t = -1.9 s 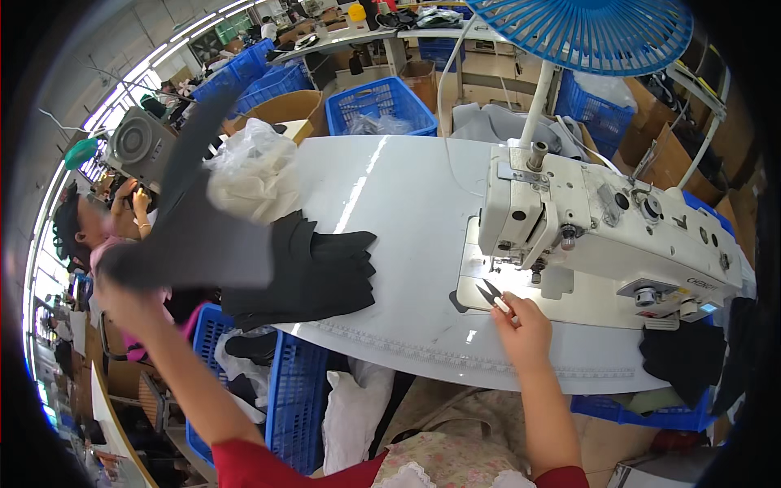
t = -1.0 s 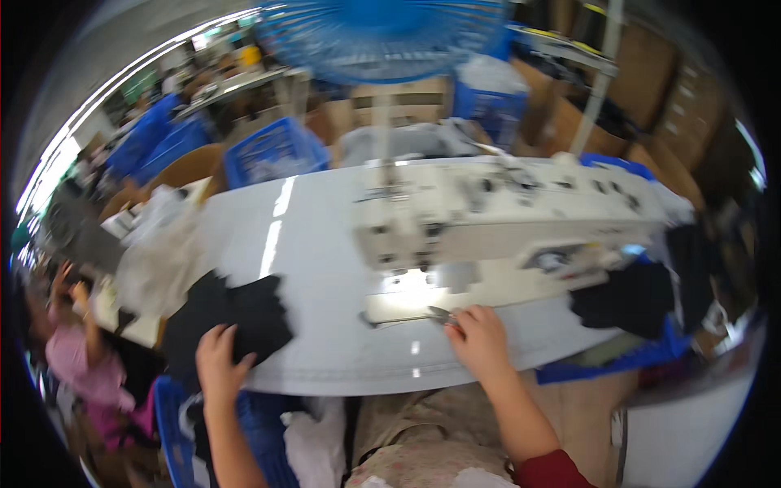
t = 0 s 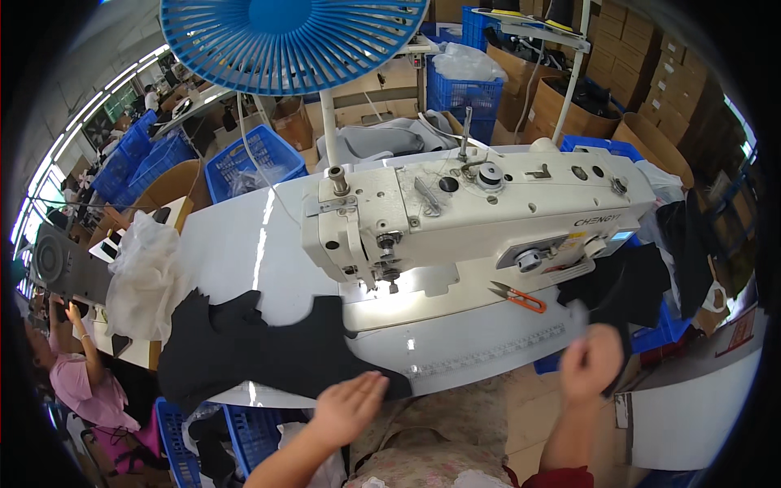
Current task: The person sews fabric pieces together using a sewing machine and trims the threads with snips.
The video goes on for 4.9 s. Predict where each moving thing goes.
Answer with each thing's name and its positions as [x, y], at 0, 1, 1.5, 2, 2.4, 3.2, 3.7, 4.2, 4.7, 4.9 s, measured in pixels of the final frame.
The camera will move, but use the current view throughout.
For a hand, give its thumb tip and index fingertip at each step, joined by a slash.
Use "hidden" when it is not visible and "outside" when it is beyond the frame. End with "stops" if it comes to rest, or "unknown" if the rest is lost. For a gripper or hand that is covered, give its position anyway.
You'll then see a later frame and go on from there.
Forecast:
black fabric panel: [311, 354] [321, 350] [329, 345] [330, 339] [330, 340] [333, 342] [331, 342] [330, 342] [327, 335] [328, 334]
black fabric panel: [610, 320] [443, 337] [434, 339] [434, 337] [439, 343] [443, 344] [437, 341] stops
left hand: [373, 399]/[382, 380] [353, 353]/[364, 321] [367, 345]/[373, 311] [364, 346]/[370, 311] [364, 346]/[371, 312] [365, 345]/[372, 312] [366, 345]/[374, 311] [373, 342]/[374, 312] stops
right hand: [578, 341]/[580, 346] [418, 332]/[419, 306] [397, 333]/[394, 304] [402, 328]/[393, 304] [388, 322]/[392, 318] [388, 323]/[390, 317] [398, 321]/[404, 314] [414, 339]/[414, 320] [393, 331]/[392, 309] [393, 331]/[392, 307]

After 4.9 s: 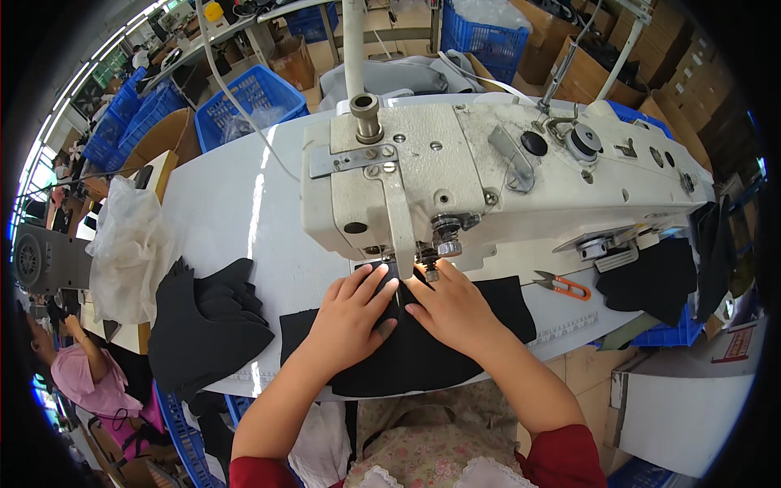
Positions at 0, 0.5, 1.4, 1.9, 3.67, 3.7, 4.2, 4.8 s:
black fabric panel: [343, 342] [343, 336] [340, 336] [343, 333] [336, 318] [336, 317] [331, 308] [337, 293]
black fabric panel: [466, 327] [466, 320] [459, 319] [459, 319] [469, 303] [470, 302] [470, 292] [479, 286]
left hand: [389, 323]/[395, 283] [393, 314]/[397, 274] [386, 314]/[386, 284] [391, 312]/[391, 280] [387, 299]/[380, 267] [387, 296]/[380, 265] [385, 298]/[371, 286] [390, 350]/[405, 329]
right hand: [413, 309]/[413, 281] [413, 302]/[419, 282] [487, 300]/[489, 287] [580, 283]/[601, 262] [418, 295]/[415, 272] [418, 293]/[415, 271] [414, 330]/[415, 284] [428, 336]/[418, 293]

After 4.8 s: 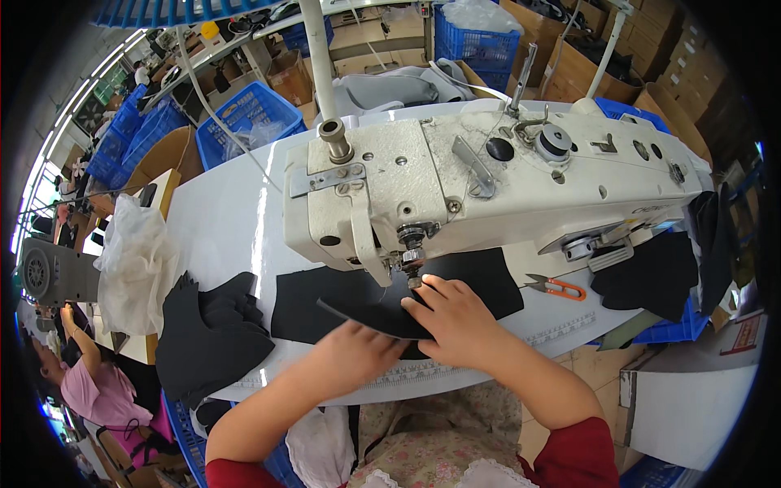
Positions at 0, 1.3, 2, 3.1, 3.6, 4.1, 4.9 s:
black fabric panel: [332, 303] [327, 296] [325, 282] [330, 271] [368, 309] [369, 307] [375, 306]
black fabric panel: [469, 290] [460, 281] [447, 278] [418, 306] [413, 307] [405, 309] [401, 303]
left hand: [385, 356]/[399, 335] [366, 324]/[376, 292] [350, 319]/[373, 300] [342, 304]/[376, 290] [348, 307]/[371, 285] [370, 312]/[362, 279] [370, 301]/[363, 277]
right hand: [422, 341]/[410, 300] [432, 305]/[407, 294] [433, 295]/[409, 290] [423, 295]/[410, 288] [421, 293]/[414, 284] [407, 298]/[426, 280] [400, 291]/[424, 278]

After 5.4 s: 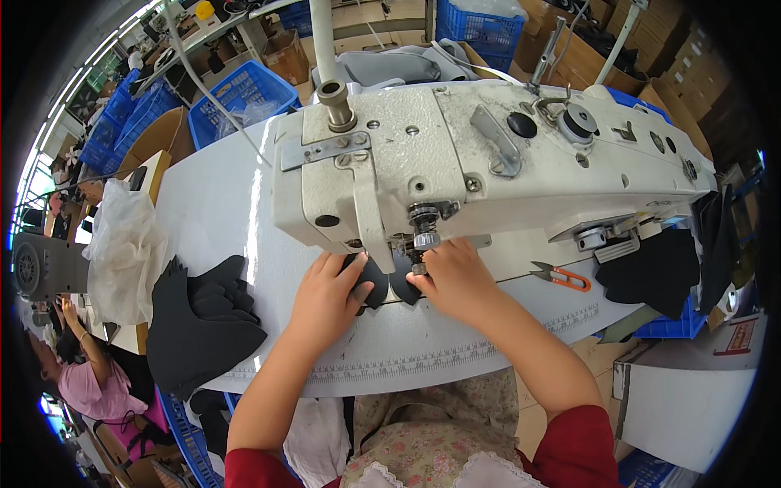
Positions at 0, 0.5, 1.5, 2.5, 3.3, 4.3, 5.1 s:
black fabric panel: [372, 283] [373, 276] [297, 103] [309, 98] hidden hidden [283, 140]
black fabric panel: [404, 283] [405, 272] [414, 255] hidden hidden hidden hidden
left hand: [368, 288]/[363, 258] [361, 273]/[360, 259] [357, 279]/[372, 263] [363, 280]/[370, 266] [359, 273]/[364, 264] [357, 273]/[356, 268] [339, 232]/[342, 210]
right hand: [406, 280]/[428, 264] [415, 270]/[419, 258] [424, 274]/[415, 267] [421, 274]/[413, 268] [421, 269]/[409, 261] [416, 269]/[421, 268] [417, 272]/[426, 258]

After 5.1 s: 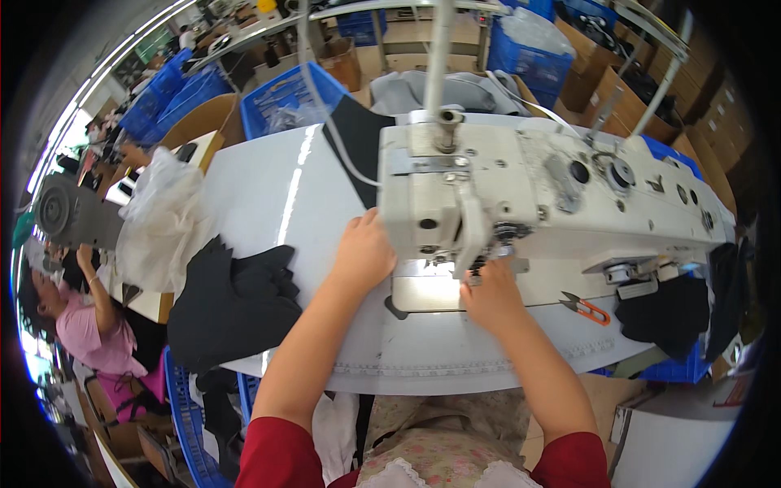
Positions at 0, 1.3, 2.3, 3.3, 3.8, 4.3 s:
black fabric panel: [356, 144] hidden [356, 128] stops
black fabric panel: [217, 311] [223, 295] [364, 347] [376, 341] [377, 332] [376, 327]
black fabric panel: [665, 315] [665, 315] [590, 350] [493, 349] [496, 340] [497, 330]
left hand: [391, 240]/[397, 219] [219, 321]/[213, 306] [385, 387]/[396, 358] [422, 325]/[431, 285] [426, 318]/[433, 277] [427, 312]/[431, 273]
right hand: [458, 288]/[467, 276] [530, 336]/[529, 336] [541, 410]/[549, 396] [450, 320]/[451, 287] [449, 313]/[451, 286] [450, 309]/[455, 287]

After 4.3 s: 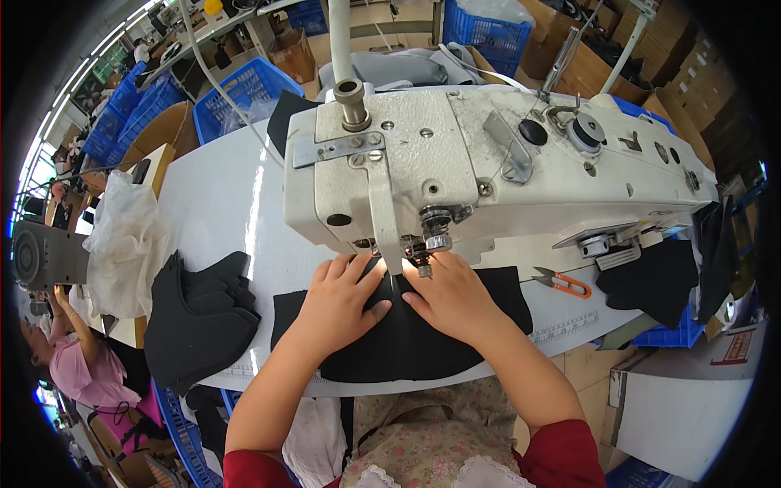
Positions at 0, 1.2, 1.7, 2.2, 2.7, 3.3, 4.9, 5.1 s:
black fabric panel: [336, 327] [334, 326] [335, 326] [333, 327] [330, 318] [326, 301] [325, 281] [322, 275]
black fabric panel: [464, 317] [456, 317] [456, 317] [456, 317] [466, 305] [469, 285] [468, 269] [468, 269]
left hand: [387, 305]/[385, 263] [388, 303]/[390, 266] [388, 304]/[390, 267] [384, 304]/[386, 267] [378, 298]/[374, 263] [376, 295]/[365, 278] [361, 305]/[380, 275] [352, 307]/[375, 266]
right hand: [411, 298]/[413, 275] [574, 278]/[600, 254] [575, 279]/[599, 255] [491, 302]/[495, 278] [424, 297]/[421, 273] [415, 319]/[416, 280] [427, 301]/[403, 276] [431, 294]/[407, 285]

